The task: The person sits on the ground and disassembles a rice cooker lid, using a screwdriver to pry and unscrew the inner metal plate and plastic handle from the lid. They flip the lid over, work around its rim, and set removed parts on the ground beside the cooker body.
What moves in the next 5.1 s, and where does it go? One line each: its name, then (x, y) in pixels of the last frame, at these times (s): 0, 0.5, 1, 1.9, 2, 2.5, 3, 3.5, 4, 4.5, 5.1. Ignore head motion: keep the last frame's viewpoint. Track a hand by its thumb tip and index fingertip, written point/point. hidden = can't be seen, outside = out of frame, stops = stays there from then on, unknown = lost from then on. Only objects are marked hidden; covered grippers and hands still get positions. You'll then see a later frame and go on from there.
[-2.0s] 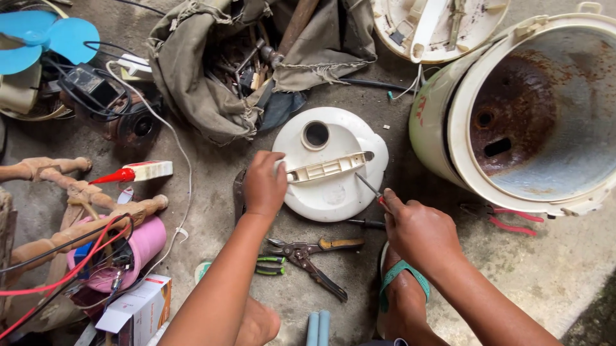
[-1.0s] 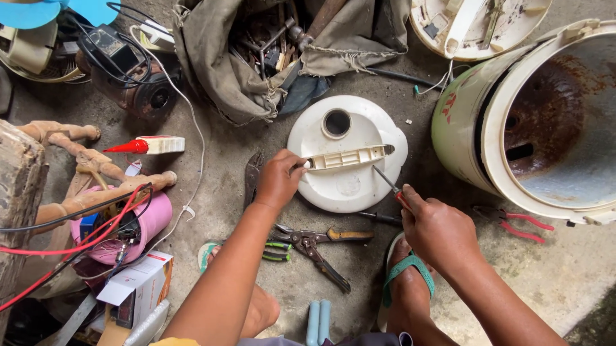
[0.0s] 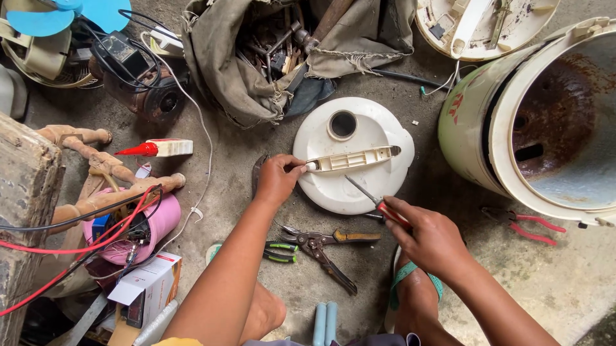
round white rice cooker lid with metal inner plate: (352, 156) (358, 154) (356, 155) (358, 153) (357, 155) (352, 154) (354, 133) (343, 158) (353, 170) stops
red-handled screwdriver: (383, 207) (374, 211) (376, 212) (377, 212) (374, 214) (381, 217) (456, 226) (394, 252) (386, 256) (401, 258) (394, 235)
left hand: (305, 168)/(304, 164) (314, 163)/(314, 150) (321, 166)/(314, 155) (320, 166)/(315, 154) (321, 168)/(317, 155) (337, 179)/(333, 155) (341, 157)/(341, 152) (319, 175)/(333, 176) (330, 179)/(350, 181) (328, 177)/(350, 174) (333, 184)/(355, 179)
right hand: (389, 223)/(388, 197) (381, 227)/(376, 204) (383, 228)/(379, 203) (383, 230)/(380, 204) (383, 231)/(380, 204) (387, 239)/(387, 212) (449, 243)/(462, 227) (408, 274)/(400, 245) (401, 280)/(388, 248) (417, 284)/(405, 248) (398, 261)/(400, 227)

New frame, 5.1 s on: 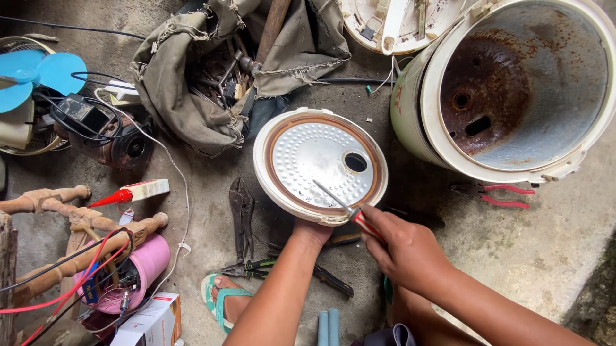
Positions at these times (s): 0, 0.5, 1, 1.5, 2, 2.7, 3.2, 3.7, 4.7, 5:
round white rice cooker lid with metal inner plate: (321, 166) (320, 167) (323, 166) (338, 168) (336, 172) (330, 179) (333, 179) (331, 176) (343, 168) (341, 168)
red-handled screwdriver: (357, 216) (387, 242) (360, 223) (368, 224) (426, 285) (397, 220) (373, 223) (370, 223) (378, 208) (380, 214)
left hand: (306, 185)/(327, 176) (303, 186)/(325, 178) (308, 191)/(324, 183) (331, 202)/(331, 190) (335, 207)/(337, 196) (325, 207)/(338, 200) (328, 207)/(337, 199) (323, 207)/(332, 199) (375, 216)/(368, 204) (371, 214)/(368, 206)
right hand: (366, 239)/(361, 207) (404, 267)/(388, 234) (390, 257)/(364, 209) (391, 247)/(368, 214) (380, 246)/(369, 217) (389, 225)/(380, 205) (377, 233)/(376, 219) (369, 229)/(371, 211) (385, 208)/(379, 195) (387, 210)/(382, 197)

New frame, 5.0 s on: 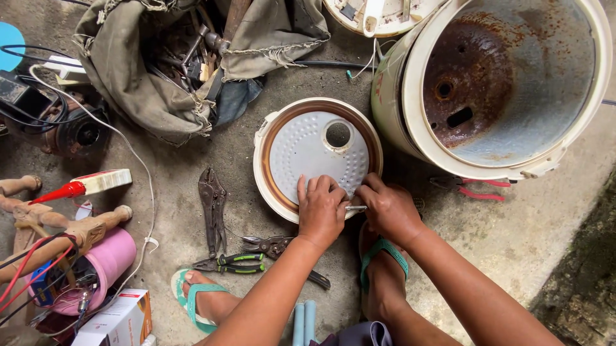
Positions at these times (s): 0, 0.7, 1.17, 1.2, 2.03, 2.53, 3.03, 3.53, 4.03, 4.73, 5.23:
round white rice cooker lid with metal inner plate: (318, 161) (319, 155) (314, 161) (314, 162) (312, 159) (311, 142) (356, 137) (314, 116) (308, 123) (310, 120) (304, 118)
red-handled screwdriver: (358, 209) (394, 204) (385, 203) (384, 203) (372, 209) hidden hidden hidden hidden (427, 190) hidden
black-handled screwdriver: hidden hidden hidden hidden hidden (389, 203) (382, 192) (373, 178) (383, 185) (411, 165) (363, 163)
left hand: (349, 209)/(346, 200) (342, 202)/(339, 199) (344, 203)/(341, 199) (344, 203)/(341, 199) (344, 198)/(340, 195) (337, 184)/(340, 175) (365, 158)/(360, 147) (337, 149)/(338, 146) (332, 160)/(331, 156) (339, 165)/(333, 157) (341, 151)/(336, 149)
right hand: (366, 204)/(360, 191) (373, 183)/(378, 169) (380, 208)/(393, 189) (382, 209)/(393, 193) (369, 220)/(381, 223) (422, 215)/(431, 190) (412, 150)/(404, 134) (391, 192)/(388, 182) (384, 188)/(384, 180) (411, 172)/(409, 134) (371, 175)/(361, 158)

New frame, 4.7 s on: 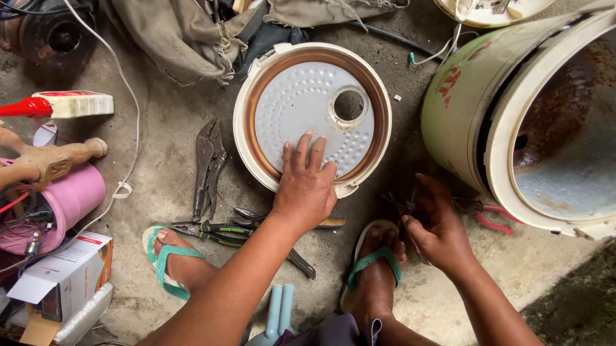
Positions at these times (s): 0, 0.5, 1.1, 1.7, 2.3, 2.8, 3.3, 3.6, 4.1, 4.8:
round white rice cooker lid with metal inner plate: (313, 121) (307, 116) (308, 120) (319, 122) (316, 120) (319, 121) (330, 109) (328, 111) (329, 118) (330, 150)
black-handled screwdriver: (408, 209) (359, 192) (361, 185) (366, 185) (363, 185) (369, 189) (396, 197) (391, 194) (301, 169) (320, 104)
left hand: (331, 184)/(327, 173) (339, 170)/(333, 165) (333, 169)/(332, 166) (298, 118)/(281, 59) (299, 117)/(283, 57) (269, 171)/(259, 162) (275, 166)/(264, 147) (272, 166)/(260, 146) (286, 189)/(256, 143) (276, 207)/(250, 153)
right hand: (405, 218)/(419, 175) (364, 214)/(359, 190) (366, 202)/(363, 188) (366, 199)/(374, 192) (365, 200)/(368, 188) (370, 201)/(374, 193) (386, 205)/(392, 191) (379, 203)/(384, 185) (309, 179)/(304, 163) (328, 108)/(320, 85)

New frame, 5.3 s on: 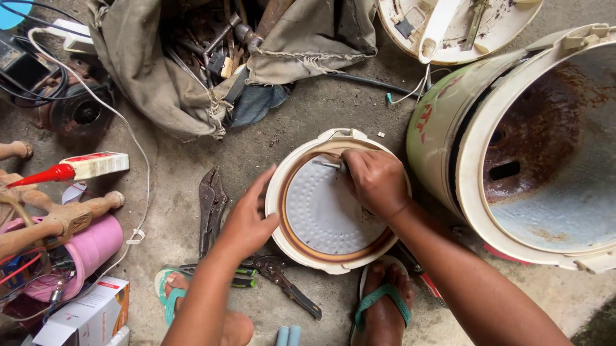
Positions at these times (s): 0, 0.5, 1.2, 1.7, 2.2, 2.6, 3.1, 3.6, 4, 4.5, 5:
round white rice cooker lid with metal inner plate: (337, 202) (345, 203) (342, 256) (349, 258) (357, 261) (354, 257) (343, 254) (338, 258) (340, 261) (321, 251) (323, 246)
black-handled screwdriver: (342, 167) (358, 175) (365, 210) (374, 223) (366, 204) (351, 194) (362, 196) (376, 207) (379, 214) (385, 230) (385, 226)
left hand: (278, 213)/(273, 162) (336, 170)/(343, 151) (338, 211)/(339, 206) (338, 208)/(336, 206) (338, 203)/(336, 190) (337, 196)/(341, 190) (347, 193)/(353, 192) (354, 207)/(358, 191) (329, 229)/(327, 199) (311, 214)/(301, 177) (314, 215)/(302, 175)
right hand: (350, 165)/(347, 156) (360, 178)/(362, 167) (381, 234)/(371, 213) (387, 251)/(372, 221) (387, 220)/(369, 203) (369, 199)/(358, 199) (382, 216)/(379, 215) (388, 230)/(381, 215) (395, 233)/(382, 218) (401, 244)/(397, 235) (381, 235)/(383, 226)

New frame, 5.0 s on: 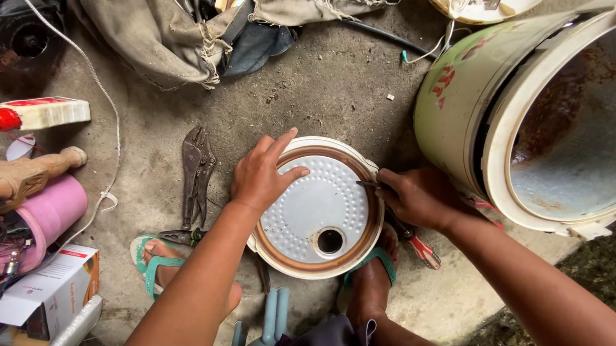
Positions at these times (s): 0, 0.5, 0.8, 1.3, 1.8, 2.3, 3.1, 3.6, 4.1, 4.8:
round white rice cooker lid with metal inner plate: (316, 208) (319, 203) (315, 203) (320, 215) (328, 238) (341, 250) (333, 236) (391, 315) hidden hidden
black-handled screwdriver: (380, 187) (365, 222) (335, 244) (359, 250) (357, 223) (367, 221) (363, 211) (528, 278) hidden hidden
left hand: (307, 175)/(294, 130) (303, 166)/(293, 128) (304, 163)/(296, 126) (293, 164)/(291, 138) (300, 229)/(292, 194) (329, 272)/(313, 245) (304, 243)/(302, 207) outside/(282, 343) unknown
right hand: (376, 197)/(378, 187) (367, 229)/(378, 220) (342, 252)/(347, 244) (352, 253)/(360, 247) (341, 230)/(349, 218) (350, 227)/(354, 216) (347, 218)/(349, 211) (472, 297)/(436, 238) unknown

